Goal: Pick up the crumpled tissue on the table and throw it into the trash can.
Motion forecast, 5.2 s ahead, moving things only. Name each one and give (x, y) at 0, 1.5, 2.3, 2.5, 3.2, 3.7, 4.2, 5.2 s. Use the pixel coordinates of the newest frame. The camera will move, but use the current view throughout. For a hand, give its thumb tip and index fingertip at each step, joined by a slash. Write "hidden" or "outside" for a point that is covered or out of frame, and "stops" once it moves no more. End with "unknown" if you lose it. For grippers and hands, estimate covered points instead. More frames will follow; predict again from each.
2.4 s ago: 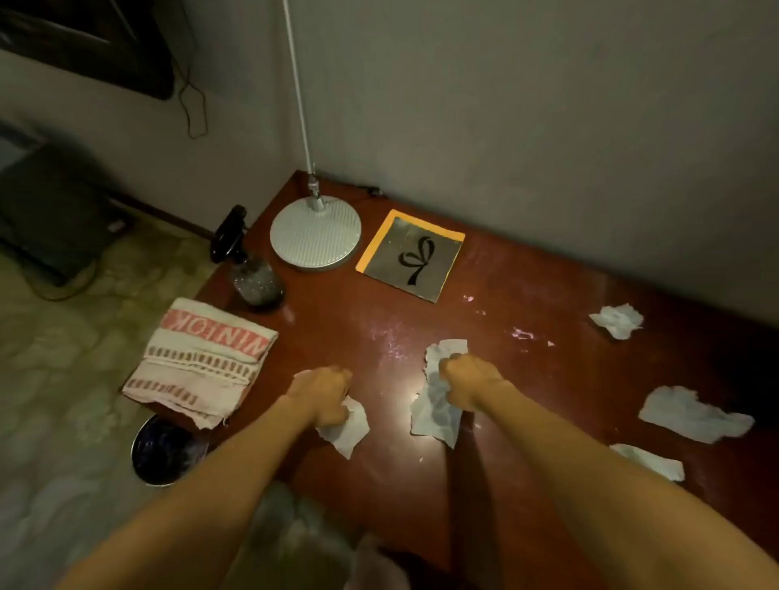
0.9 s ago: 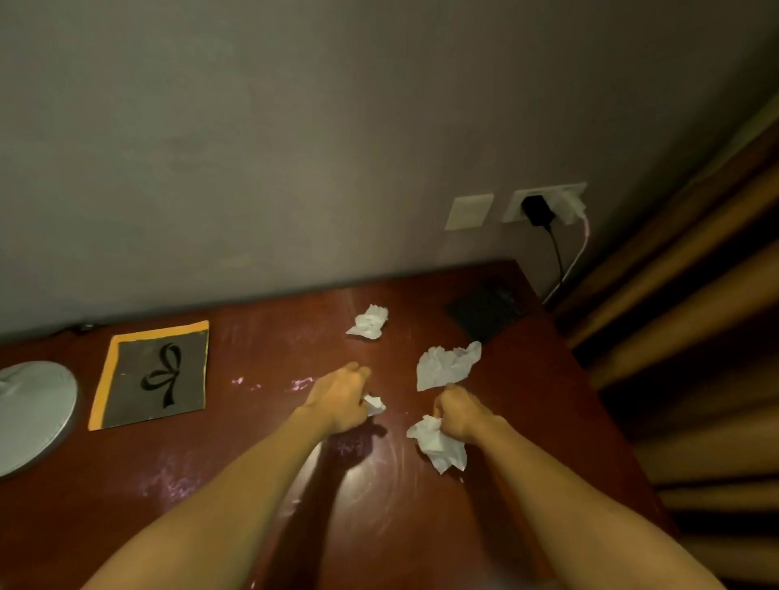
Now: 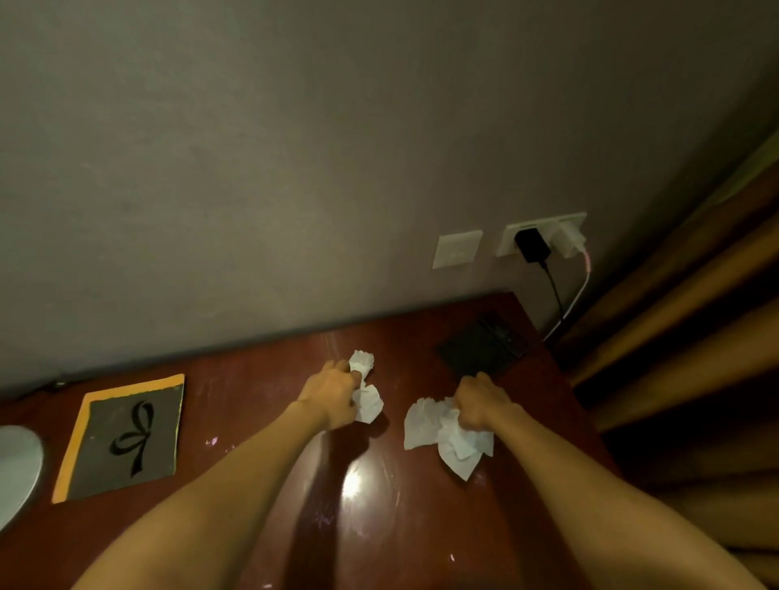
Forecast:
crumpled white tissue: (368, 404) (272, 482) outside outside outside outside outside hidden
crumpled white tissue: (463, 446) (359, 462) outside outside outside outside outside hidden
left hand: (351, 399)/(355, 381) (254, 490)/(257, 461) outside outside outside outside outside outside
right hand: (465, 406)/(462, 392) (364, 449)/(353, 425) outside outside outside outside outside outside

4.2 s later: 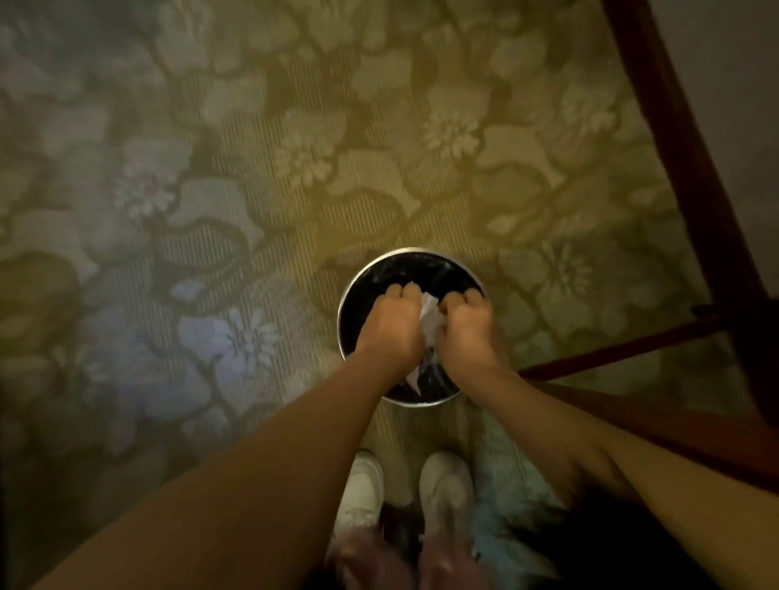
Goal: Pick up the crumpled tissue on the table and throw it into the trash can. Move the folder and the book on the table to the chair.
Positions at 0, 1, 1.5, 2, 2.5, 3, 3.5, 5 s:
left hand: (418, 322)/(412, 285) (500, 400)/(502, 289) unknown
right hand: (441, 322)/(446, 302) (612, 344)/(609, 276) unknown

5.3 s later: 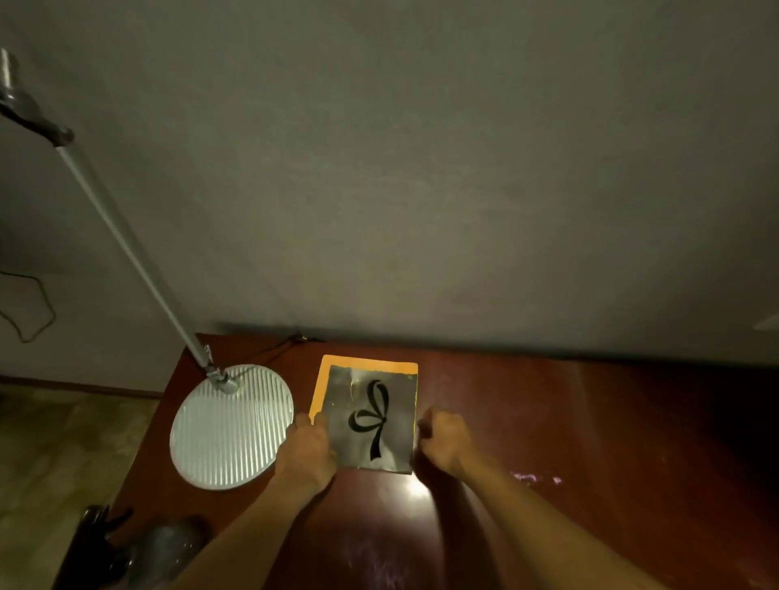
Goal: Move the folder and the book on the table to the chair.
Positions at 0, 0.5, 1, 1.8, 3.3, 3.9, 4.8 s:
gray and orange book with bow design: (368, 414) (371, 417) (455, 442) (734, 507) (685, 522) outside outside
left hand: (329, 442)/(321, 417) (333, 435)/(316, 408) (424, 467)/(396, 435) (726, 533)/(719, 522) (690, 552)/(660, 520) (720, 564)/(734, 577) outside
right hand: (428, 434)/(422, 435) (414, 426)/(419, 421) (520, 466)/(518, 458) outside outside outside (650, 551)/(619, 499)

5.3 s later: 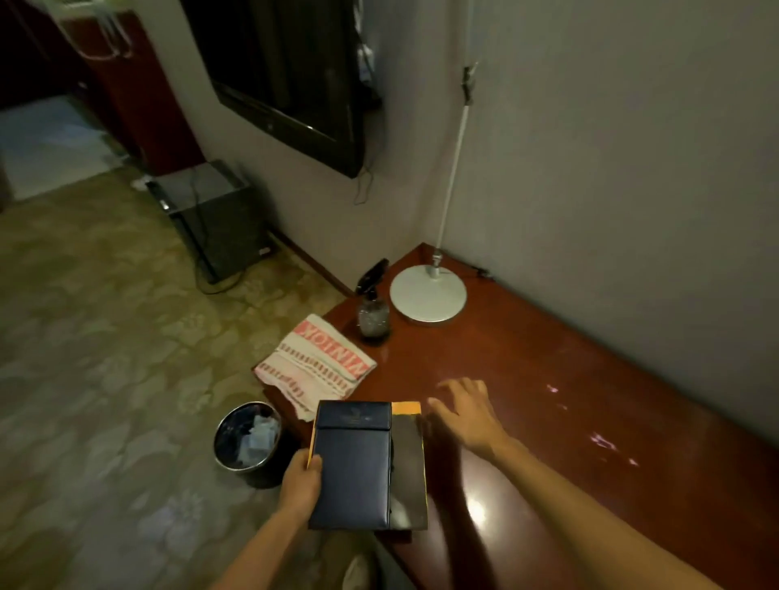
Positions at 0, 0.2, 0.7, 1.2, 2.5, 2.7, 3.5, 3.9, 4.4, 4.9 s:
gray and orange book with bow design: (402, 466) (353, 441) (315, 453) (313, 443) (392, 386) (391, 379) (275, 420) (255, 433) (396, 441) outside
dark blue leather folder: (352, 465) (312, 439) (278, 458) (274, 449) (347, 384) (344, 390) (231, 433) (206, 450) (350, 424) (570, 559)
white and pink printed towel: (314, 364) (314, 364) (312, 364) (324, 368) (373, 440) (394, 452) (349, 374) (346, 398) (322, 381) (322, 381)
left hand: (318, 461)/(326, 463) (274, 435)/(280, 432) (239, 447)/(245, 448) (241, 437)/(245, 437) (315, 397)/(321, 397) (313, 390)/(319, 392) (189, 437)/(200, 433) (158, 452)/(175, 448) (315, 412)/(326, 413) (530, 515)/(547, 528)
right hand: (431, 394)/(438, 381) (355, 374)/(367, 359) (297, 376)/(304, 335) (317, 378)/(310, 352) (353, 495)/(347, 449) (378, 494)/(371, 457) (326, 382)/(327, 353) (310, 388)/(316, 383) (419, 410)/(415, 407) outside

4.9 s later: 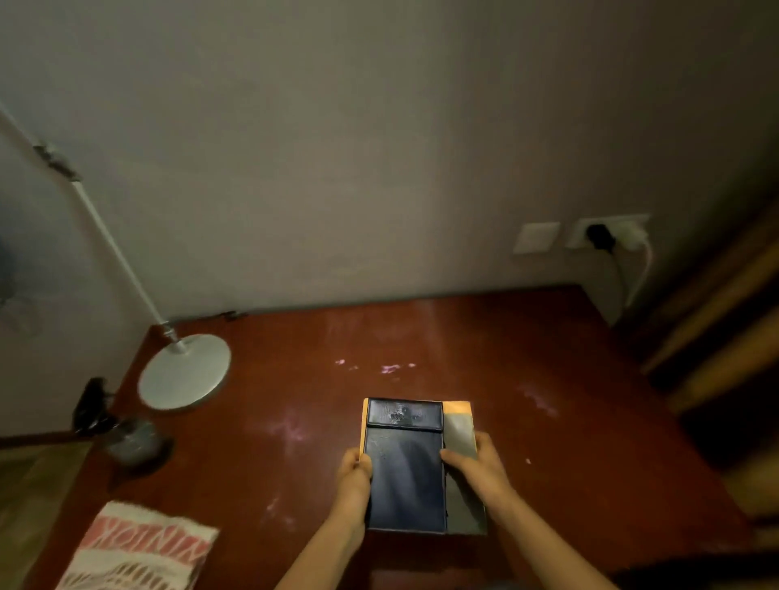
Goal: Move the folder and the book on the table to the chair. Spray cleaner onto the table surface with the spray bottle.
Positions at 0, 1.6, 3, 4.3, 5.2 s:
gray and orange book with bow design: (456, 465) outside hidden hidden hidden
dark blue leather folder: (405, 465) outside hidden hidden hidden
left hand: (366, 465)/(380, 462) outside (626, 526)/(637, 500) (231, 467)/(229, 456) (149, 406)/(131, 395)
right hand: (442, 455)/(459, 438) outside outside/(736, 579) (328, 459)/(330, 425) (304, 462)/(307, 441)

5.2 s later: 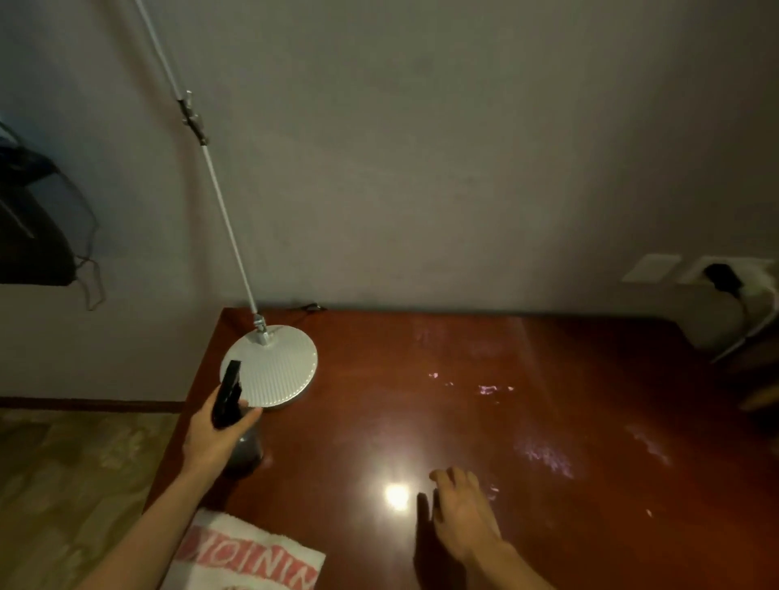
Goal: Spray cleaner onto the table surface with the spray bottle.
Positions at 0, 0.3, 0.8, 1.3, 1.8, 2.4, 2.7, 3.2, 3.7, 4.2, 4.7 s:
spray bottle with black trigger: (236, 428) (274, 429) (547, 505) outside (690, 588) outside outside outside outside outside outside
left hand: (262, 409)/(235, 392) (290, 400)/(275, 392) (567, 484)/(578, 466) (734, 582)/(733, 553) (697, 564)/(683, 524) (611, 574)/(606, 538) outside outside outside/(578, 569) (587, 571)/(587, 548) (508, 585)/(499, 550)
right hand: (435, 495)/(429, 468) (477, 502)/(474, 474) (617, 549)/(598, 503) outside outside outside/(708, 572) outside/(660, 576) outside/(655, 588) outside outside outside/(610, 576)

